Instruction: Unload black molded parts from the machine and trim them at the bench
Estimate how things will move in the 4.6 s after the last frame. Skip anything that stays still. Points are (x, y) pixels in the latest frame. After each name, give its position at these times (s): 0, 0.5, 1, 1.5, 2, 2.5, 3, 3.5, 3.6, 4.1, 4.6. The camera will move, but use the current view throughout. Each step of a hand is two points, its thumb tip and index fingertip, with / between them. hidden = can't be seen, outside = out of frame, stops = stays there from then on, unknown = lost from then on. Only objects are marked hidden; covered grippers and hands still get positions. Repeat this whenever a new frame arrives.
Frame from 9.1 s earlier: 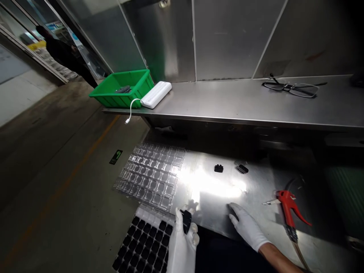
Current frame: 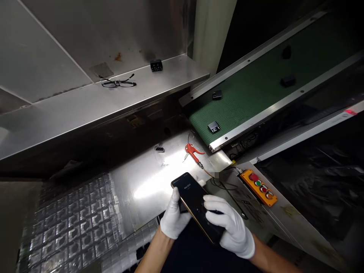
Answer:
black molded shell part: hidden hidden hidden hidden (156, 205) (128, 214) (142, 190) (148, 176) (148, 176) (142, 177) (141, 180)
black smartphone: (198, 207) (204, 198) (240, 217) hidden hidden hidden hidden hidden hidden hidden hidden
left hand: (178, 186)/(196, 182) (206, 206)/(208, 180) (225, 205)/(219, 207) (234, 263)/(229, 258) (141, 181)/(160, 192) (115, 198)/(132, 192) (129, 181)/(141, 179) (140, 172)/(149, 167) (139, 171)/(148, 166) (134, 170)/(144, 169) (140, 171)/(147, 171)
right hand: (211, 222)/(207, 217) (207, 224)/(207, 189) (238, 220)/(237, 216) (224, 227)/(222, 219) unknown

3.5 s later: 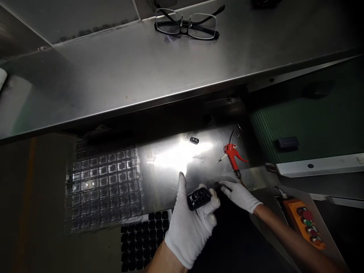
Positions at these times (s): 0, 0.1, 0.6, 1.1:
black molded shell part: (199, 198) (199, 196) (194, 201) (190, 202)
left hand: (183, 179)/(203, 186) (182, 178)/(201, 185) (178, 178)/(199, 191) (189, 189)/(195, 185)
right hand: (222, 187)/(217, 183) (222, 187)/(218, 183) (219, 188)/(216, 183) (228, 167)/(238, 157)

